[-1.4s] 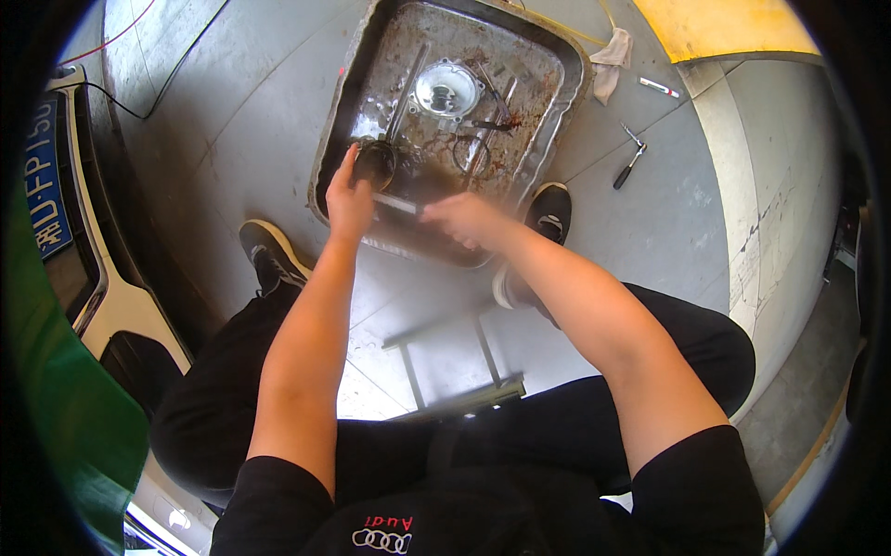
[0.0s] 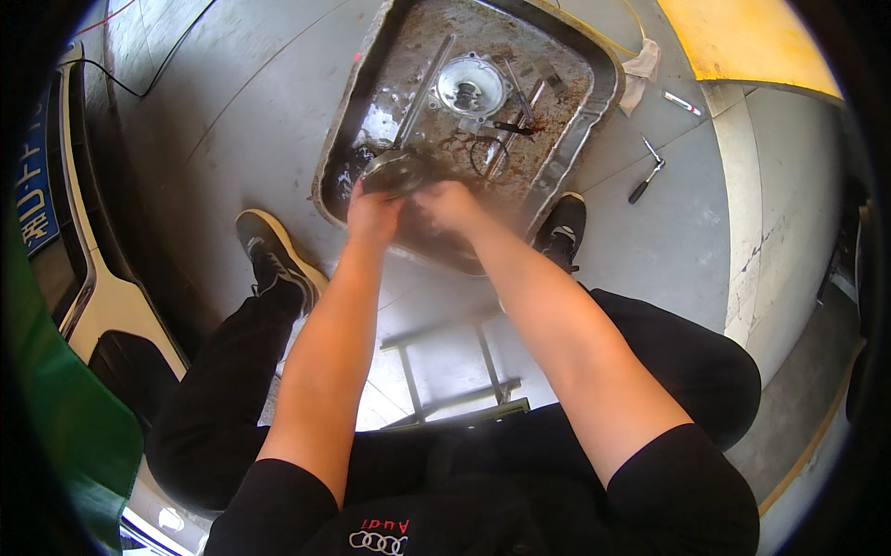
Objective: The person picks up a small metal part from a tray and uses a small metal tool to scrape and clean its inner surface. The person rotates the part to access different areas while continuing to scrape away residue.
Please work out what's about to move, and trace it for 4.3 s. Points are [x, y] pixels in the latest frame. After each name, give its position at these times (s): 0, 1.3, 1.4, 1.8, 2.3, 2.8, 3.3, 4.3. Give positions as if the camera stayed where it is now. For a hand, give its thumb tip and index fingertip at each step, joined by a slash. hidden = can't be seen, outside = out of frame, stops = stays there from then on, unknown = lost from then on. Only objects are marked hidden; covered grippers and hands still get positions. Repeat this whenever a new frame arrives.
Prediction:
round metal cup-shaped cover: [394, 175] [419, 194] [409, 199] [376, 205] [371, 212] [365, 242] [198, 381] [303, 549]
thin flat metal scraper: [414, 192] hidden hidden hidden hidden hidden [486, 159] [278, 522]
left hand: [385, 192]/[373, 166] [408, 183]/[422, 171] [402, 184]/[407, 168] [403, 209]/[368, 188] [399, 214]/[363, 193] [350, 228]/[342, 204] [145, 416]/[158, 348] outside/[288, 547]
right hand: [413, 195]/[421, 204] [430, 160]/[433, 162] [428, 158]/[433, 162] [468, 165]/[477, 160] [504, 124]/[511, 111] [520, 143]/[520, 138] [493, 160]/[502, 154] [277, 522]/[286, 518]

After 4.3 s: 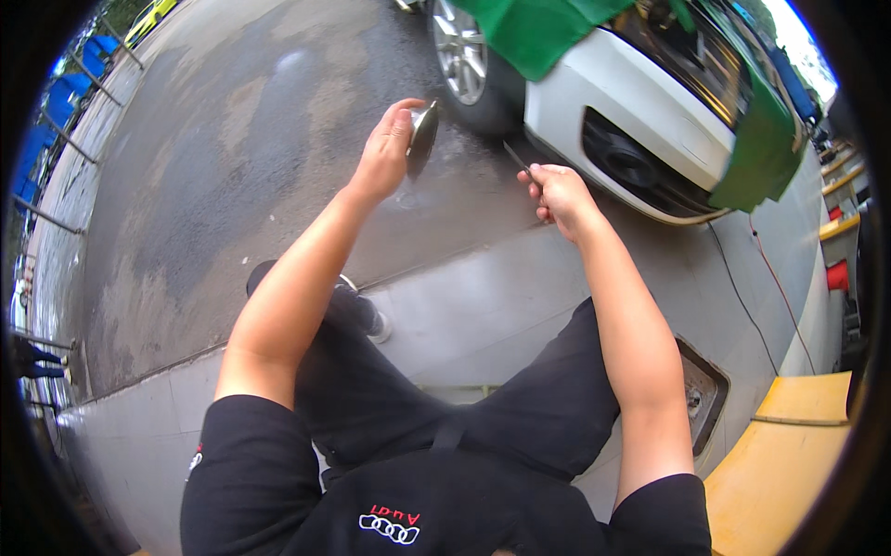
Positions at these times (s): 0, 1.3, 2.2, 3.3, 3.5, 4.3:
round metal cup-shaped cover: [422, 136] [369, 151] [366, 157] [375, 155] [382, 156] [375, 150]
thin flat metal scraper: [519, 161] [385, 175] [402, 162] [400, 177] stops
left hand: [409, 110]/[424, 107] [334, 140]/[363, 126] [333, 145]/[358, 134] [348, 134]/[374, 125] [361, 135]/[384, 130] [351, 134]/[379, 122]
right hand: [532, 167]/[522, 182] [390, 178]/[399, 189] [404, 171]/[413, 181] [405, 185]/[416, 191] stops

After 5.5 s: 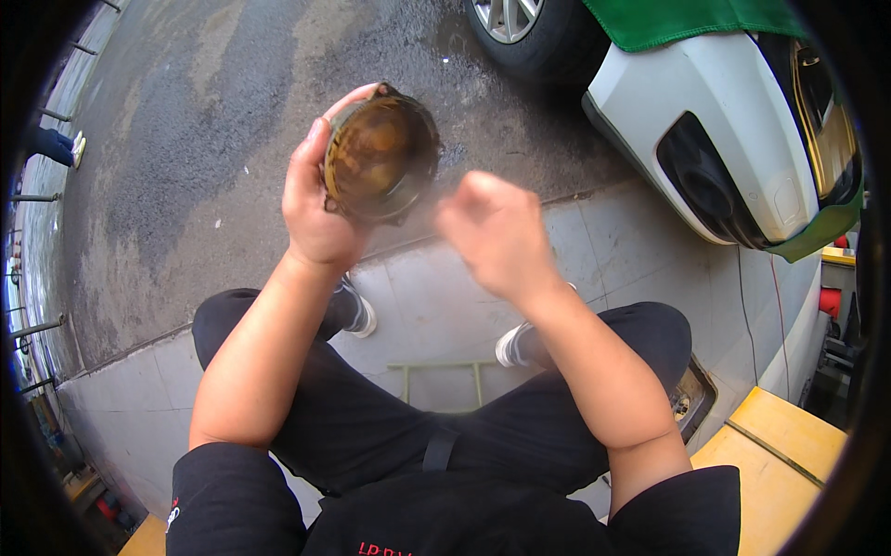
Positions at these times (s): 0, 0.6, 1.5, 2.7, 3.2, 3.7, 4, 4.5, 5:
thin flat metal scraper: [429, 203] [398, 206] [441, 175] [416, 209] [438, 182] [415, 208] [422, 203] [434, 186] [434, 182]
left hand: [309, 124]/[378, 95] [316, 132]/[354, 110] [325, 135]/[370, 117] [320, 131]/[366, 113] [338, 130]/[390, 118] [326, 130]/[374, 114] [324, 130]/[362, 114] [308, 130]/[357, 109] [314, 132]/[356, 111]
right hand: [440, 203]/[459, 217] [420, 227]/[447, 235] [447, 200]/[473, 206] [446, 216]/[472, 223] [455, 199]/[476, 215] [435, 223]/[457, 236] [441, 215]/[461, 229] stops

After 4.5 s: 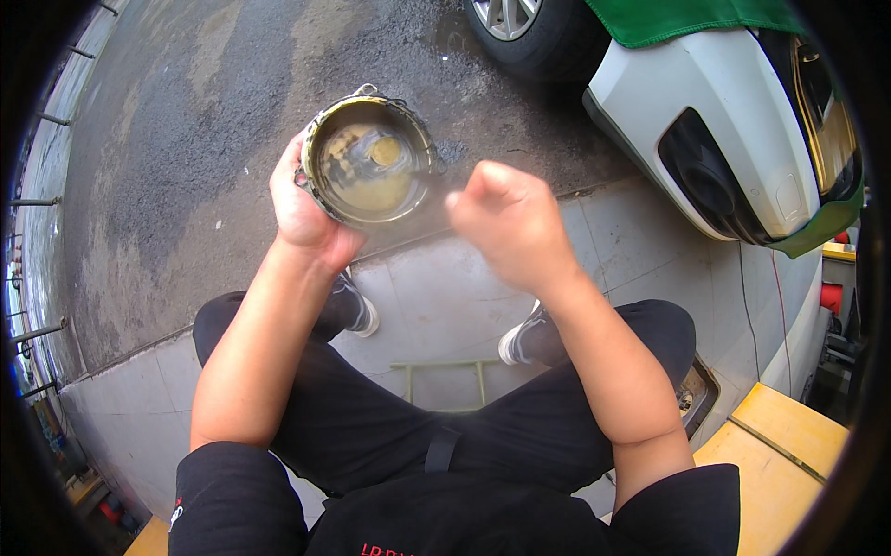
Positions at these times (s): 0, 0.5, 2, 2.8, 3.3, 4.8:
thin flat metal scraper: [437, 185] [437, 181] [434, 190] [412, 203] [427, 185] [416, 194]

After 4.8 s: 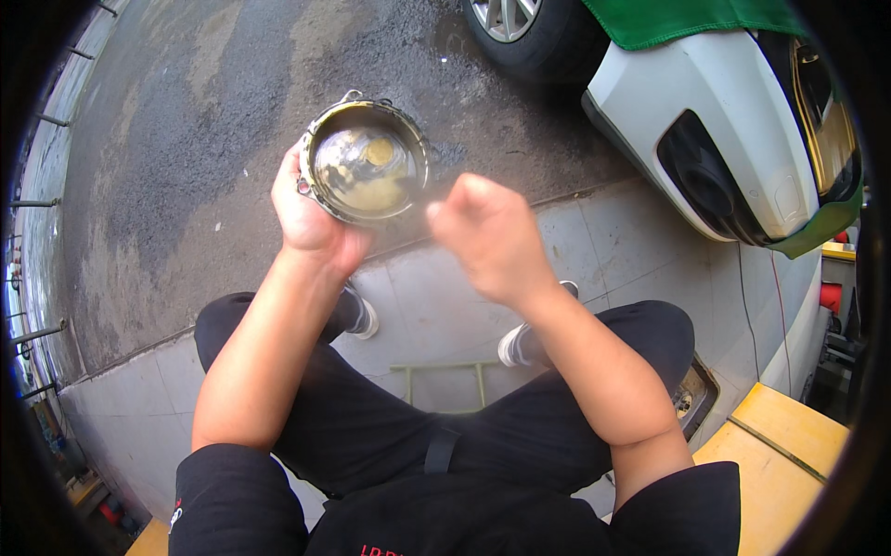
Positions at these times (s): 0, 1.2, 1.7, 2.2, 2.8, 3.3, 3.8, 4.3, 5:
round metal cup-shaped cover: [366, 160] [369, 169] [370, 177] [372, 180] [372, 182] [372, 181] [370, 184] [363, 166] [365, 157]
thin flat metal scraper: [416, 197] [418, 203] [419, 216] [438, 199] [433, 214] [436, 201] [433, 202] [418, 219] [401, 230]
left hand: [304, 141]/[348, 114] [313, 139]/[360, 117] [324, 139]/[371, 122] [329, 141]/[377, 127] [330, 140]/[380, 129] [328, 140]/[380, 128] [329, 140]/[379, 128] [307, 138]/[353, 115] [302, 141]/[343, 112]
right hand: [428, 213]/[445, 232] [433, 220]/[453, 236] [441, 222]/[462, 237] [454, 214]/[472, 230] [445, 231]/[469, 244] [453, 220]/[471, 233] [447, 224]/[471, 237] [427, 234]/[450, 251] [416, 235]/[435, 257]

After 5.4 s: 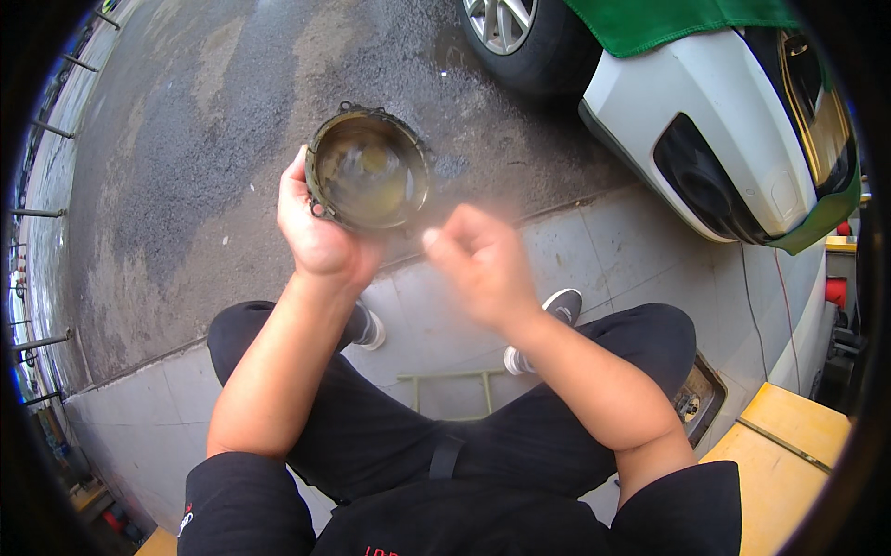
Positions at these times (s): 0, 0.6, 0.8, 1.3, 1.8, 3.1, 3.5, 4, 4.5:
round metal cup-shaped cover: [368, 168] [381, 163] [396, 168] [413, 181] [402, 179] [390, 180] stops
thin flat metal scraper: [418, 227] [437, 196] [460, 193] [497, 180] [470, 188] [463, 190] stops
left hand: [302, 159]/[347, 123] [309, 152]/[355, 120] [325, 143]/[397, 119] [352, 140]/[427, 133] [336, 144]/[392, 127] [325, 147]/[380, 132] [330, 152]/[388, 137] stops
right hand: [422, 236]/[443, 260] [446, 204]/[455, 230] [468, 178]/[471, 201] [504, 174]/[514, 204] [480, 194]/[498, 218] [474, 208]/[494, 231] [481, 195]/[500, 221] [483, 198]/[501, 225] [474, 203]/[493, 230]

